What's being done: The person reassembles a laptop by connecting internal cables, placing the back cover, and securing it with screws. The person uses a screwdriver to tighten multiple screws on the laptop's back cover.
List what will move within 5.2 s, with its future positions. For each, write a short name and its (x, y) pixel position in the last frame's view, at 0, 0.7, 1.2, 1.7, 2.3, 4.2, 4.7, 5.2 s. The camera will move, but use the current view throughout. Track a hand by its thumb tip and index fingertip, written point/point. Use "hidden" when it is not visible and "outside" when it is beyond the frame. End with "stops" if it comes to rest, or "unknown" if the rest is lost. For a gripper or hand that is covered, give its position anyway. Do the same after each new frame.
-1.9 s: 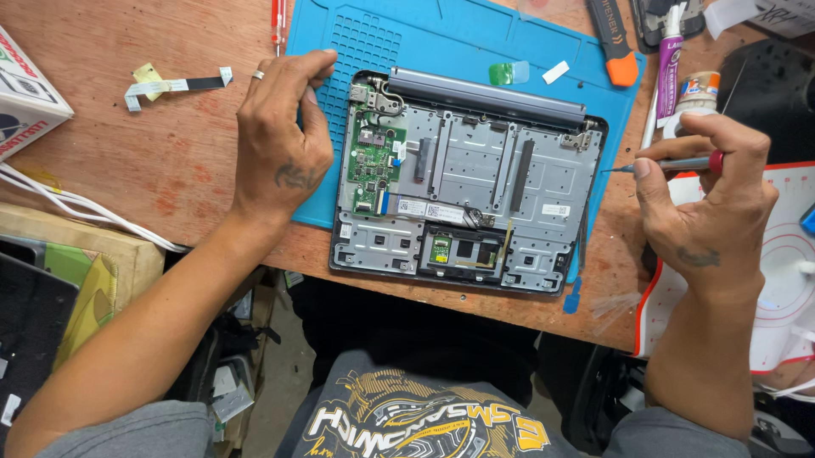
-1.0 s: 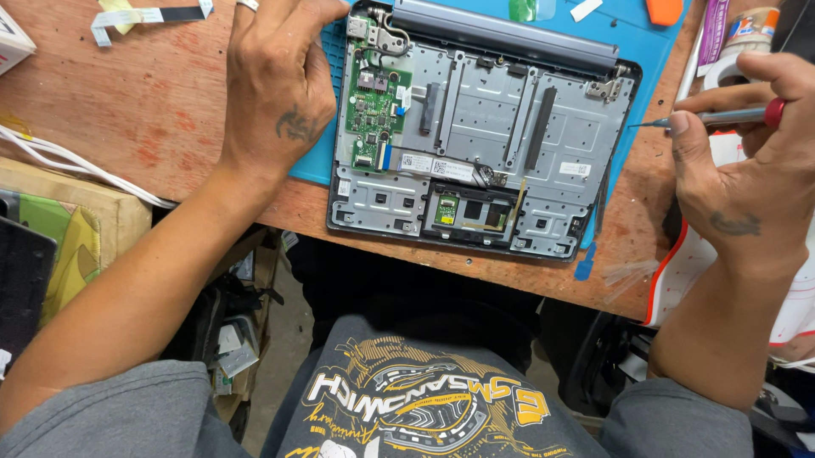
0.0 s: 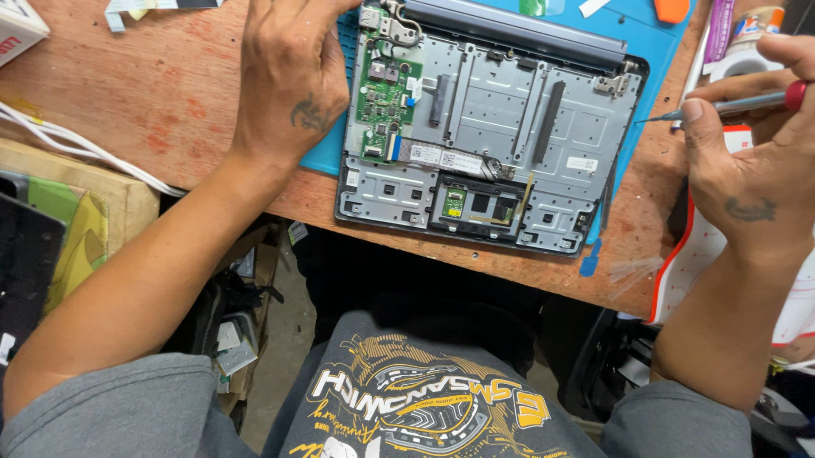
silver precision screwdriver with red cap: (726, 108) (697, 113) (691, 110) (711, 119) (708, 114) (691, 117) (694, 116) (728, 104)
left hand: (314, 29)/(353, 8) (302, 35)/(342, 6) (302, 26)/outside outside outside unknown
right hand: (701, 115)/(757, 74) (713, 116)/(699, 113) (713, 112)/(700, 112) (708, 121)/(724, 106) (706, 116)/(758, 73) (697, 115)/(718, 92) (693, 101)/(734, 73) (719, 78)/(724, 80)

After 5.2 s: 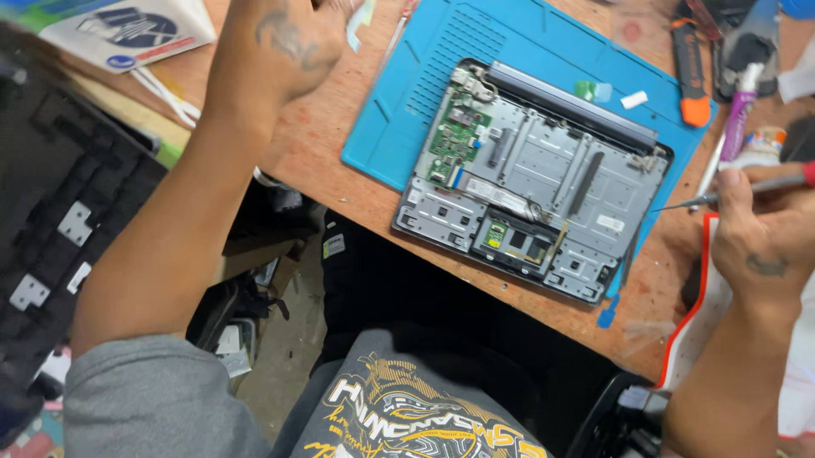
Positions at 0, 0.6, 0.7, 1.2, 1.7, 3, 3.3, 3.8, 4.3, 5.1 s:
silver precision screwdriver with red cap: (741, 191) (688, 202) (683, 202) (684, 199) (664, 207) stops
flat ribbon cable with blue ends: hidden (506, 62) (494, 58) (492, 55) (496, 72) (522, 168) (527, 155) (487, 124) (476, 141) (459, 203)
piece of yellow tape: hidden (485, 82) (475, 79) (477, 78) (480, 75) (538, 155) (534, 142) (485, 109) (473, 126) (446, 192)
right hand: (732, 179)/(736, 182) (675, 185)/(725, 149) (673, 188)/(719, 155) (673, 186)/(712, 150) (669, 187)/(708, 152) (677, 190)/(712, 159) (699, 187)/(725, 166) (681, 190)/(702, 173) (672, 194)/(691, 176) (571, 220)/(582, 204)

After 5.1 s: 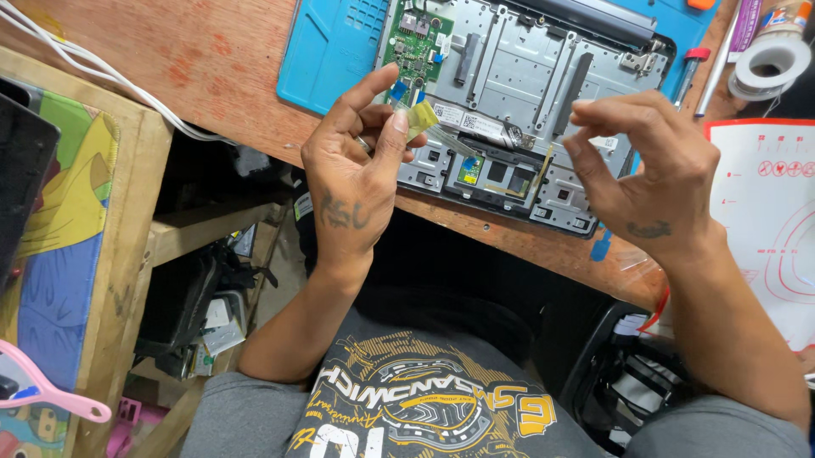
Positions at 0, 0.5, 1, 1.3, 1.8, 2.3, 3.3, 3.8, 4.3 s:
flat ribbon cable with blue ends: (437, 129) (448, 128) (449, 134) (450, 134) (448, 136) (446, 137) (463, 139) stops
piece of yellow tape: (420, 117) (434, 117) (434, 125) (434, 125) (433, 127) (430, 128) hidden hidden (436, 123)
left hand: (405, 116)/(396, 71) (415, 124)/(404, 75) (427, 132)/(414, 91) (431, 133)/(419, 91) (432, 134)/(423, 93) (429, 135)/(427, 97) (448, 120)/(454, 104) (454, 146)/(455, 138) (449, 152)/(451, 140)
right hand: (570, 133)/(584, 110) (488, 158)/(490, 130) (485, 151)/(485, 139) (486, 154)/(485, 140) (485, 157)/(483, 142) (486, 160)/(479, 143) (495, 151)/(477, 139) (499, 153)/(478, 140) (487, 161)/(475, 143)

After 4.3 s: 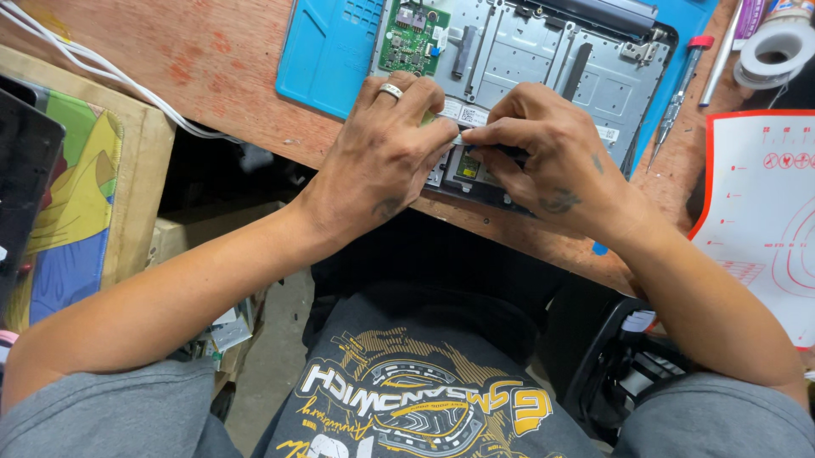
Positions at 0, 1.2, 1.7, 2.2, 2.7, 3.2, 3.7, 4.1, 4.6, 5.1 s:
flat ribbon cable with blue ends: (456, 137) (426, 125) (422, 123) (406, 114) (402, 109) (396, 109) (396, 115) (396, 114) (417, 126) (423, 124)
piece of yellow tape: (428, 118) (396, 119) (394, 118) (389, 125) (393, 121) (390, 122) (393, 131) (390, 125) (404, 123) (403, 118)
left hand: (440, 147)/(442, 136) (377, 127)/(374, 102) (384, 128)/(379, 107) (387, 117)/(374, 88) (394, 113)/(377, 95) (382, 106)/(357, 86) (380, 106)/(354, 87) (381, 106)/(354, 86) (386, 111)/(356, 89) (388, 106)/(361, 84)
right hand: (479, 158)/(468, 139) (476, 143)/(468, 120) (446, 139)/(438, 108) (413, 103)/(397, 82) (405, 104)/(390, 81) (403, 99)/(387, 77) (401, 99)/(388, 79) (406, 93)/(393, 76) (413, 131)/(400, 106) (425, 140)/(402, 98)

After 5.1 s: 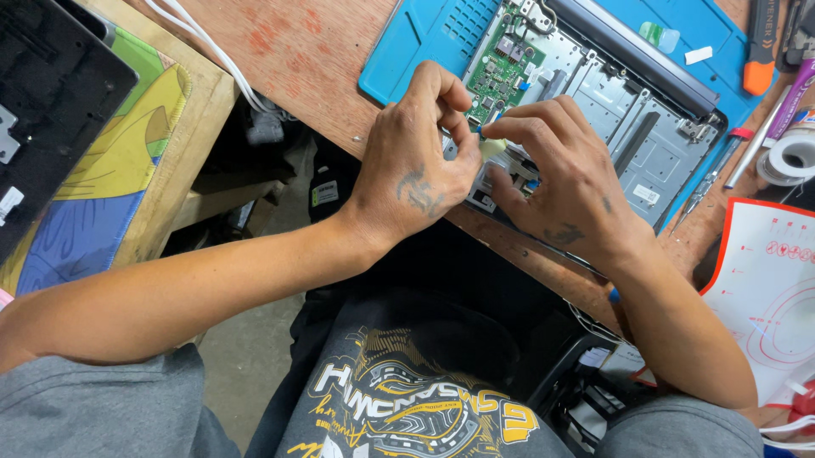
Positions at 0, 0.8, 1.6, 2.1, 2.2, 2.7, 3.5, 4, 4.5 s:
flat ribbon cable with blue ends: (504, 158) (493, 150) (491, 156) (506, 160) (506, 159) (505, 159) (483, 150) (472, 147) (472, 146)
piece of yellow tape: (493, 149) (491, 152) (487, 162) (571, 103) (623, 53) (627, 37) stops
left hand: (474, 133)/(458, 106) (479, 133)/(469, 107) (481, 142)/(479, 104) (483, 143)/(478, 110) (484, 144)/(481, 115) (483, 146)/(479, 119) (469, 141)/(460, 106) (458, 144)/(447, 133) (463, 144)/(449, 142)
right hand: (494, 171)/(493, 130) (511, 143)/(504, 136) (511, 164)/(501, 153) (607, 109)/(605, 102) (656, 68)/(655, 62) (641, 40)/(664, 30) (480, 161)/(487, 141) (479, 157)/(479, 146) (483, 158)/(480, 146)

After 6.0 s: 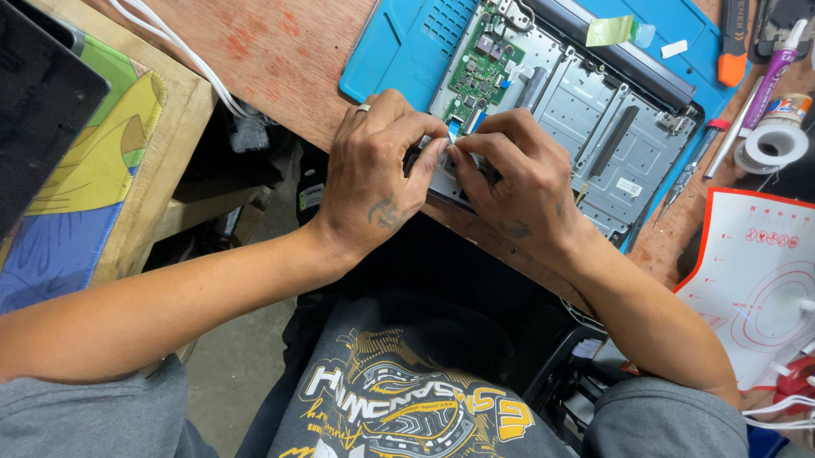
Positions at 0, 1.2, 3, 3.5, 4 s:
flat ribbon cable with blue ends: (456, 144) (473, 151) (499, 152) stops
left hand: (444, 143)/(439, 134) (428, 148)/(456, 118) (431, 118)/(468, 88) (446, 134)/(464, 71) (452, 200)/(483, 56)

